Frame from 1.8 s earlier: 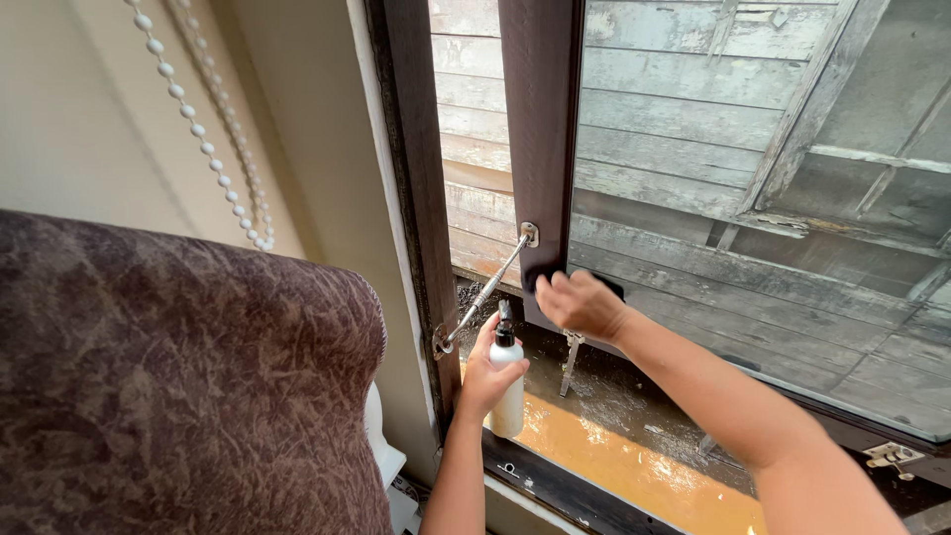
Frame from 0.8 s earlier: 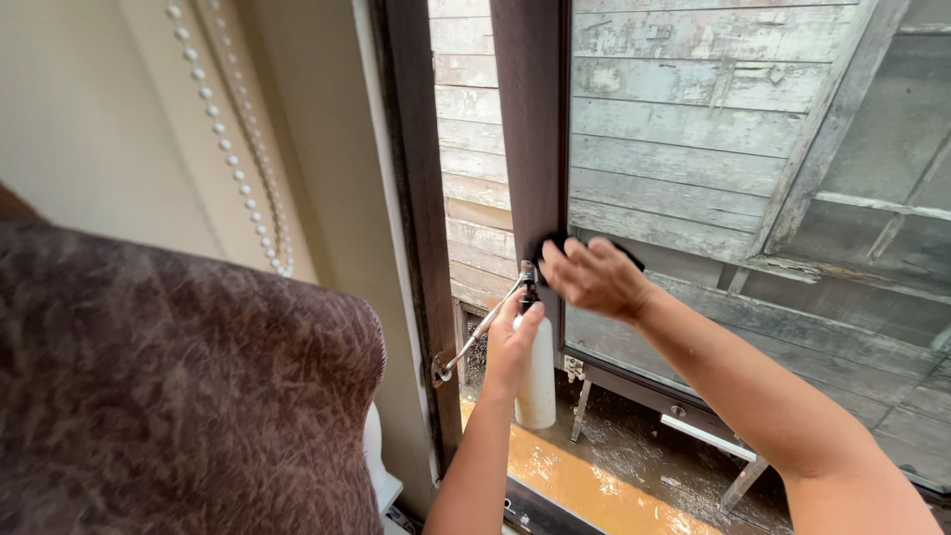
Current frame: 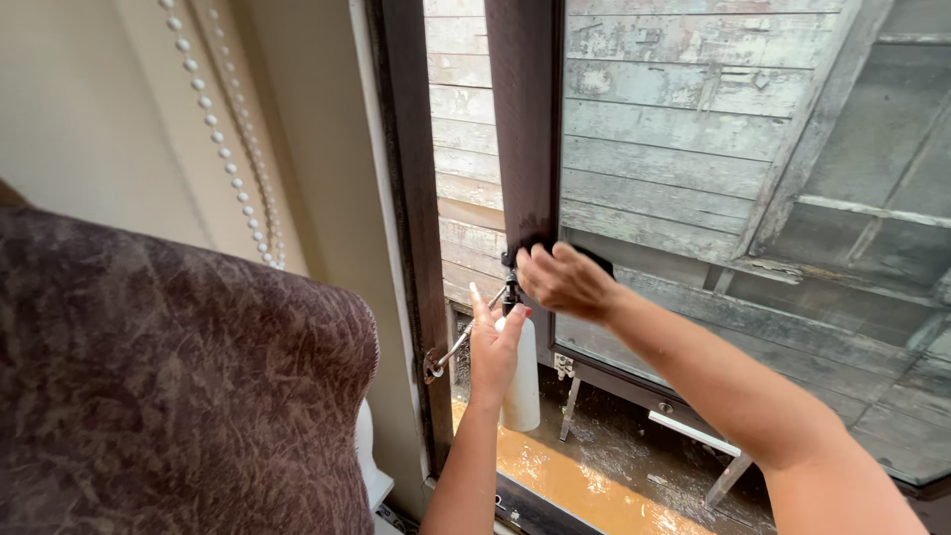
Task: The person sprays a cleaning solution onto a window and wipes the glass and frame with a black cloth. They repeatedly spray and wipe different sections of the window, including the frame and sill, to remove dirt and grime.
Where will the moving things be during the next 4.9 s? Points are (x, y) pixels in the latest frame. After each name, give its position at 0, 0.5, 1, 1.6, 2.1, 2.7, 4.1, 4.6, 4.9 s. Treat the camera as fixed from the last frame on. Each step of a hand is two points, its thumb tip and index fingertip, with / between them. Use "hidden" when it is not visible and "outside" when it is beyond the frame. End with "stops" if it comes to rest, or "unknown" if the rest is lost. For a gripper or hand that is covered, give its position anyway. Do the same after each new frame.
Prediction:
white spray bottle with black nozzle: (520, 361) (524, 360) (526, 359) (540, 362) (540, 375) (531, 310) (503, 310) (503, 313) (493, 308)
black cloth: (554, 256) (549, 226) (549, 230) (577, 251) (585, 267) (595, 266) (573, 198) (570, 186) (566, 214)
left hand: (518, 308)/(472, 286) (512, 305)/(486, 284) (510, 304)/(465, 289) (521, 310)/(476, 295) (534, 320)/(490, 300) (549, 247)/(537, 231) (547, 311)/(496, 243) (525, 300)/(492, 246) (517, 296)/(481, 248)
right hand: (533, 272)/(525, 262) (534, 250)/(521, 245) (529, 257)/(526, 245) (551, 263)/(546, 255) (561, 281)/(554, 273) (562, 287)/(567, 283) (550, 224)/(547, 216) (550, 213)/(537, 206) (552, 234)/(526, 229)

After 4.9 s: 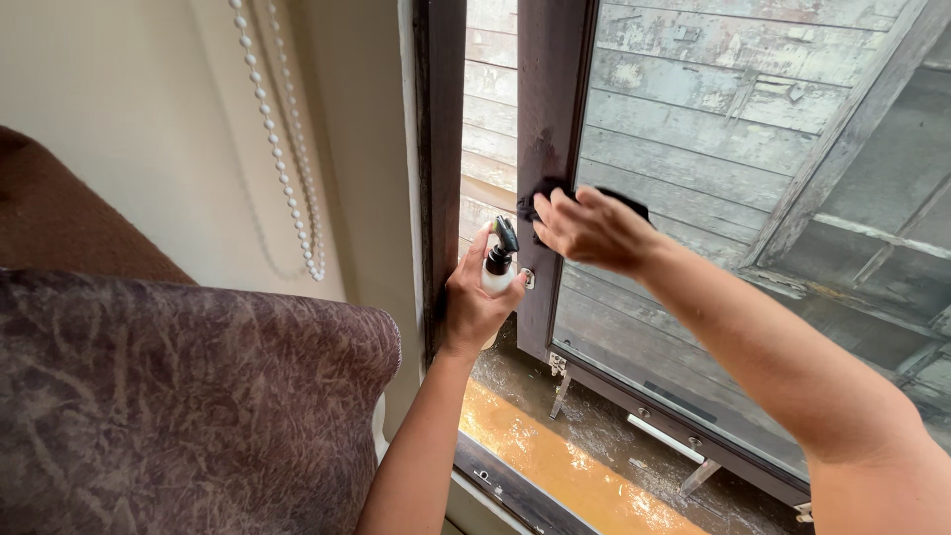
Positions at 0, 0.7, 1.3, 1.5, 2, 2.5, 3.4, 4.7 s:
white spray bottle with black nozzle: (496, 285) (521, 248) (500, 192) (499, 200) (497, 200) (498, 199) (500, 136) (425, 103)
black cloth: (580, 201) (604, 199) (588, 92) (588, 162) (593, 158) (588, 162) (601, 117) outside
left hand: (521, 276)/(491, 225) (549, 198)/(537, 173) (527, 124)/(500, 92) (526, 129)/(499, 97) (527, 131)/(502, 100) (525, 131)/(499, 100) (544, 45)/(524, 37) outside
right hand: (563, 218)/(538, 211) (568, 220)/(563, 215) (529, 115)/(548, 109) (541, 177)/(552, 179) (570, 164)/(556, 161) (556, 166)/(540, 165) (559, 123)/(557, 126) outside

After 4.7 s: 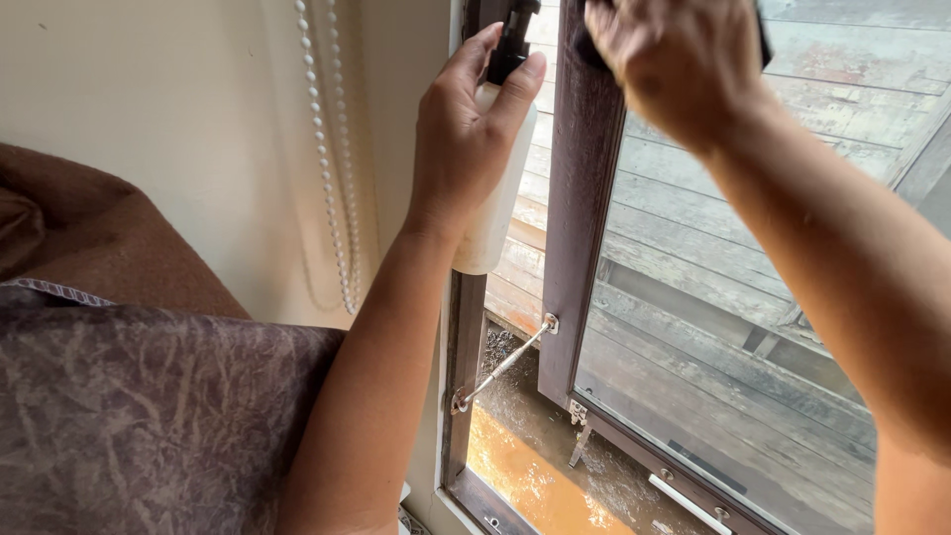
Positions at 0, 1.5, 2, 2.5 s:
white spray bottle with black nozzle: (495, 156) (483, 41) (505, 65) (510, 90)
left hand: (537, 57)/(521, 27) outside outside outside/(512, 32)

